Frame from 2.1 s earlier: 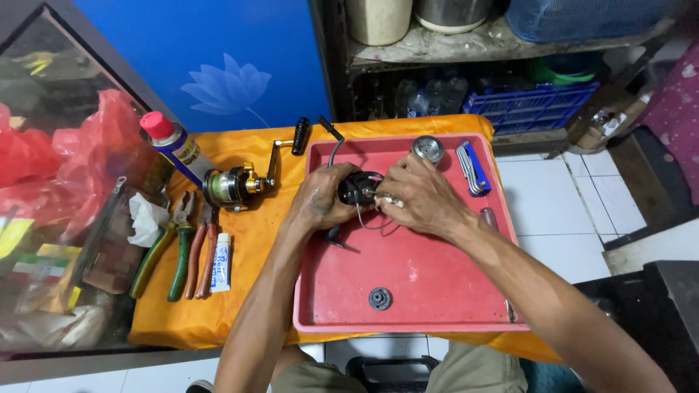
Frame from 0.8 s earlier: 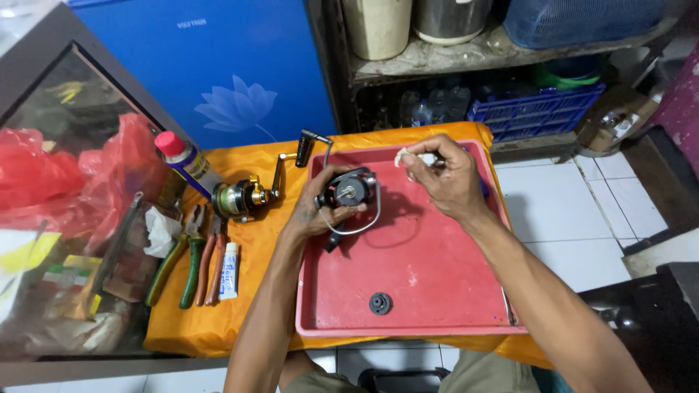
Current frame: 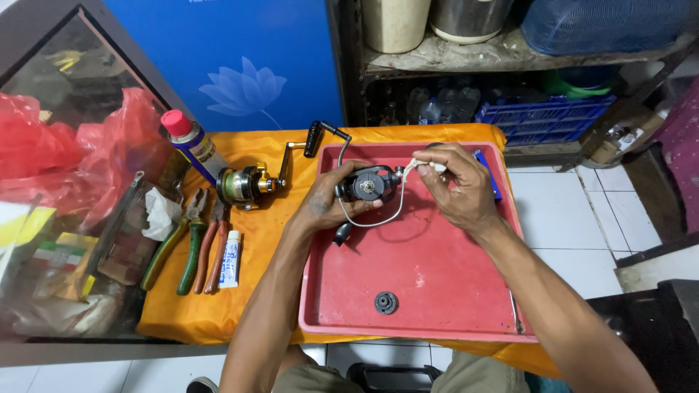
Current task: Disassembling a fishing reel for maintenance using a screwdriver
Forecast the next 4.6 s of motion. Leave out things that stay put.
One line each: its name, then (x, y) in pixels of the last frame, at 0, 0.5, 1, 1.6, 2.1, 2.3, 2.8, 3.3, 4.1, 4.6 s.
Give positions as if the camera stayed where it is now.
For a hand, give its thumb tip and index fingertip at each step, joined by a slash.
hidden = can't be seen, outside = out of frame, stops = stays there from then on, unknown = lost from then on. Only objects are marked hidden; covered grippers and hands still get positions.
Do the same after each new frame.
small white tissue wad: (422, 166) (371, 197) (366, 203) (362, 187) (360, 190) (363, 197) (381, 182) (380, 199) (374, 198) (383, 209)
left hand: (383, 207)/(373, 168) (375, 210)/(370, 176) (371, 207)/(366, 176) (371, 209)/(366, 176) (369, 205)/(366, 177) (368, 204)/(368, 177) (374, 209)/(367, 176) stops
right hand: (419, 165)/(416, 155) (384, 201)/(381, 194) (373, 207)/(365, 199) (371, 198)/(365, 193) (372, 208)/(363, 202) (375, 213)/(368, 208) (393, 189)/(385, 182) (387, 200)/(390, 202) (382, 206)/(377, 200) (380, 215)/(377, 211)

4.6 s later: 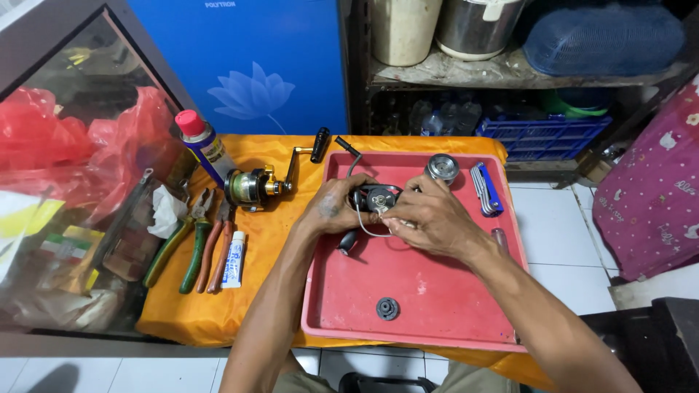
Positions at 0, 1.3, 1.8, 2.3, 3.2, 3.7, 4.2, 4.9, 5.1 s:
black spinning fishing reel: (375, 200) (390, 211) (383, 209) (379, 207) (375, 204) (354, 185) (347, 183) (341, 177) (344, 178)
small white tissue wad: (391, 216) (485, 164) (507, 159) (520, 154) (422, 159) (372, 162) hidden hidden hidden
left hand: (380, 221)/(380, 186) (398, 237)/(392, 197) (393, 230)/(391, 189) (389, 230)/(387, 190) (387, 226)/(384, 190) (355, 200)/(364, 138) (371, 198)/(362, 168) (361, 187)/(354, 166) (359, 185)/(352, 165)
right hand: (388, 221)/(385, 218) (517, 138)/(491, 156) (493, 137)/(501, 151) (511, 132)/(495, 138) (512, 141)/(504, 137) (366, 165)/(368, 142) (371, 155)/(364, 156) (420, 321)/(426, 269) (445, 265)/(453, 231)

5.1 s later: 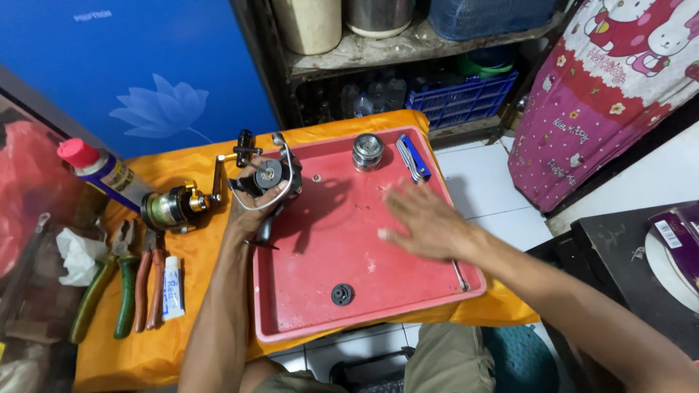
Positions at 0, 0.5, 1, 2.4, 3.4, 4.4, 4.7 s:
black spinning fishing reel: (269, 177) (269, 178) (272, 178) (281, 180) stops
screwdriver with translucent red handle: (460, 275) (460, 275) (460, 275) (460, 275) (460, 275) (371, 215) (380, 224)
left hand: (286, 180)/(275, 163) (292, 183)/(282, 165) (295, 185)/(284, 167) (302, 193)/(291, 171) (304, 194)/(291, 174) stops
right hand: (382, 237)/(386, 204) (372, 222)/(379, 194) (446, 129)/(454, 90) (404, 264)/(392, 229) (471, 156)/(482, 149) (384, 222)/(370, 206) (406, 219)/(394, 210)

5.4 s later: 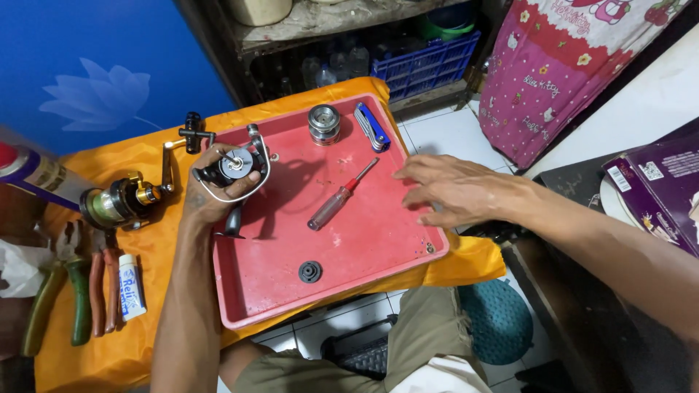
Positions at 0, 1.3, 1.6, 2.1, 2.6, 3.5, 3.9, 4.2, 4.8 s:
black spinning fishing reel: (234, 166) (265, 177) (263, 177) (258, 177) (259, 176) (259, 177) (263, 176) stops
screwdriver with translucent red handle: (343, 194) (323, 204) (338, 189) (363, 186) (362, 190) (390, 241) (381, 127) (271, 133) (242, 129)
left hand: (261, 178)/(244, 157) (278, 200)/(267, 160) (280, 199)/(268, 159) (276, 198)/(262, 161) (277, 196)/(262, 159) (278, 194)/(264, 161) (281, 197)/(266, 166) (281, 201)/(267, 163) (279, 197)/(268, 153)
right hand: (421, 223)/(405, 207) (332, 211)/(318, 194) (356, 195)/(340, 182) (389, 185)/(381, 181) (394, 163)/(379, 161) (404, 252)/(392, 233) (380, 143)/(378, 126) (283, 138)/(270, 119) (241, 154)/(240, 121)

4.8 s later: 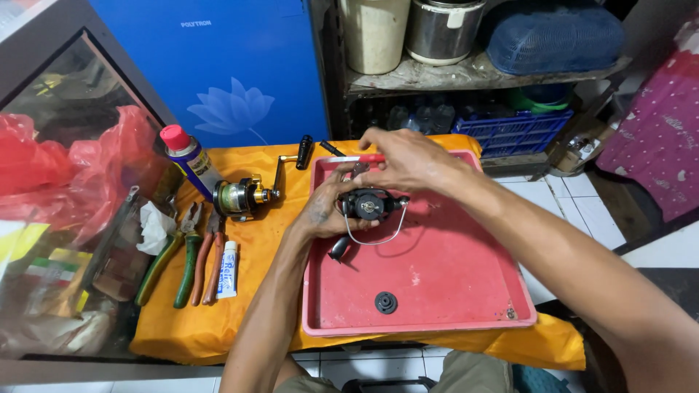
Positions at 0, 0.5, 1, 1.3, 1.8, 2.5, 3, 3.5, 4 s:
screwdriver with translucent red handle: (363, 159) (381, 156) (375, 164) (366, 173) (362, 175) (384, 165) (410, 139) (391, 154) (385, 168)
left hand: (375, 225)/(375, 184) (375, 229)/(370, 191) (374, 231)/(371, 195) (375, 232)/(371, 196) (375, 231)/(372, 193) (376, 228)/(373, 192) (376, 226)/(374, 192) (375, 222)/(369, 197) (376, 226)/(374, 192)
right hand: (359, 181)/(363, 152) (405, 152)/(401, 143) (402, 160)/(395, 156) (378, 160)/(367, 153) (365, 162)/(355, 153) (401, 156)/(390, 157) (407, 139)/(395, 132) (373, 179)/(431, 112) (368, 182)/(397, 139)

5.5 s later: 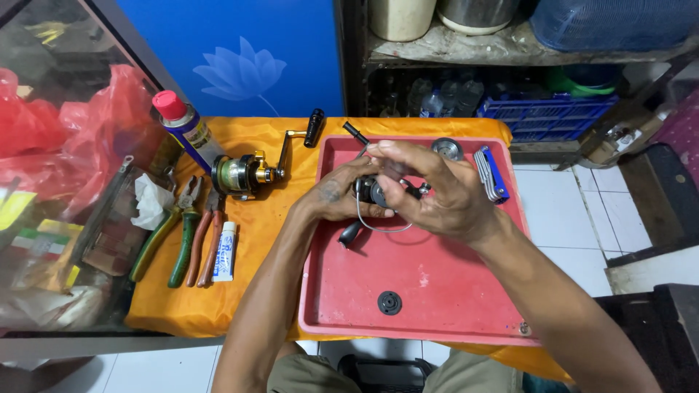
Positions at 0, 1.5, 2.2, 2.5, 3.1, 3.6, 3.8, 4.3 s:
screwdriver with translucent red handle: (393, 168) hidden hidden hidden hidden hidden hidden (439, 151)
right hand: (375, 175)/(380, 146) (360, 177)/(386, 152) (396, 175)/(403, 183) (390, 160)/(406, 172) (392, 161)/(399, 164) (391, 163)/(404, 167) (398, 167)/(406, 171) (378, 190)/(401, 178)

